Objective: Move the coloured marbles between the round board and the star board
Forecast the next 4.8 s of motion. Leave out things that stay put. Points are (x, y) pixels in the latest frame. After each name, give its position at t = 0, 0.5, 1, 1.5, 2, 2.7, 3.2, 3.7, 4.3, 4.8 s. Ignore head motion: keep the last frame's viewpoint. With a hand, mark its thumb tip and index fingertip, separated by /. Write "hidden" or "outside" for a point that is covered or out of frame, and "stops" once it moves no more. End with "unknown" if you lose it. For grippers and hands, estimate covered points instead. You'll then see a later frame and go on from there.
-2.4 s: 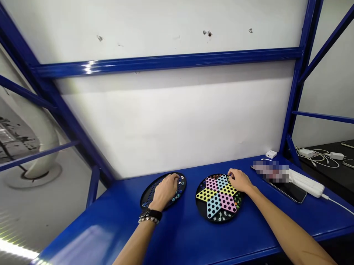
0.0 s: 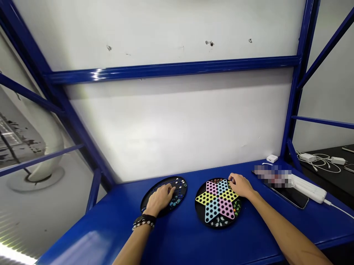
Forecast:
left hand: (174, 186)/(172, 192) (201, 189)/(203, 191) (224, 213)/(223, 212) (228, 226)/(228, 222) (231, 230)/(226, 227) (227, 228)/(220, 231) (179, 188)/(176, 197) (216, 223)/(216, 217) (222, 227)/(220, 226) (224, 234)/(216, 232)

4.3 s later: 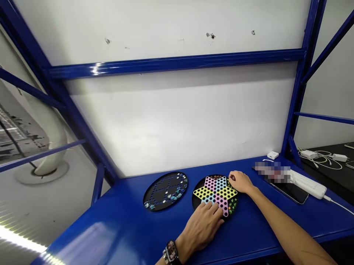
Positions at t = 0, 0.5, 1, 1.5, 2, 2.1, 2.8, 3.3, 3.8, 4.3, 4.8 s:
left hand: (222, 221)/(220, 220) (224, 227)/(216, 225) (222, 219)/(214, 224) (171, 185)/(167, 196) (214, 226)/(216, 218) (213, 225)/(215, 218) (210, 227)/(210, 232) unknown

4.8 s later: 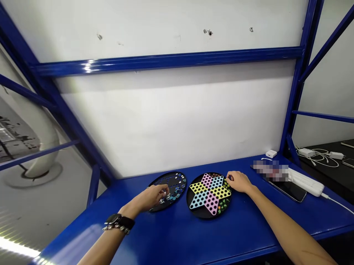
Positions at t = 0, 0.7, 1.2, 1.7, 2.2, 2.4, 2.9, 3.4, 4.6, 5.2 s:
left hand: (166, 193)/(169, 196) (228, 212)/(226, 206) (228, 212)/(229, 207) (228, 213)/(226, 212) (222, 207)/(217, 216) (193, 182)/(191, 194) (200, 197)/(201, 198) (219, 220)/(218, 217) (195, 207)/(197, 204) (215, 225)/(218, 224)
right hand: (228, 179)/(228, 181) (231, 183)/(235, 187) (229, 183)/(234, 186) stops

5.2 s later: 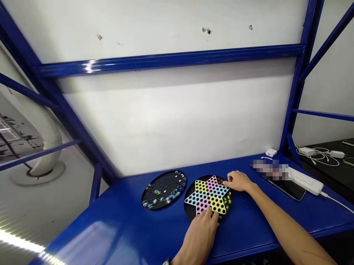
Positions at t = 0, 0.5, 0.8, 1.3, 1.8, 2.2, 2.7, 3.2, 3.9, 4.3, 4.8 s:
left hand: (214, 223)/(217, 222) (224, 220)/(221, 221) (225, 220)/(225, 219) (226, 222)/(227, 221) (226, 222)/(226, 220) (225, 224)/(225, 229) (225, 226)/(226, 232) (211, 220)/(215, 227) (213, 216)/(217, 221) (217, 216)/(218, 223) (203, 209)/(204, 213)

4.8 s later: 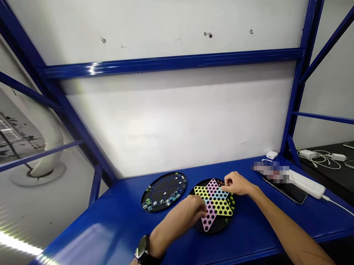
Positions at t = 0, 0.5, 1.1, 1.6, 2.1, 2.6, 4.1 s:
left hand: (204, 212)/(205, 215) (170, 196)/(169, 199) (202, 208)/(206, 201) (212, 215)/(219, 210) (163, 200)/(166, 194) (170, 198)/(170, 195) (176, 200)/(175, 199)
right hand: (223, 189)/(229, 190) (227, 218)/(232, 219) (225, 224)/(227, 223) (213, 216)/(215, 220) (230, 191)/(230, 190) (227, 218)/(231, 206) (225, 199)/(232, 204)

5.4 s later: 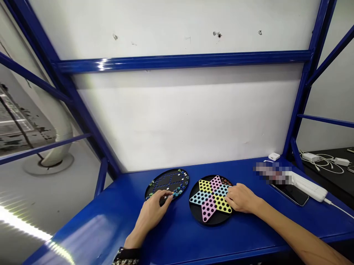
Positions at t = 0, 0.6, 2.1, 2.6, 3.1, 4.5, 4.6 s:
handful of yellow marbles: hidden (231, 200) (247, 185) (247, 182) (242, 181) (169, 191) (169, 191)
left hand: (173, 195)/(173, 195) (174, 194)/(174, 193) (238, 184)/(236, 183) (236, 184)/(236, 184) (233, 176)/(233, 174) (219, 179)/(220, 178) (225, 179)/(222, 177)
right hand: (225, 197)/(232, 203) (226, 187)/(236, 197) (241, 169)/(239, 179) (240, 171)/(242, 176) (236, 169)/(235, 178) (221, 162)/(221, 167) (229, 162)/(229, 167)

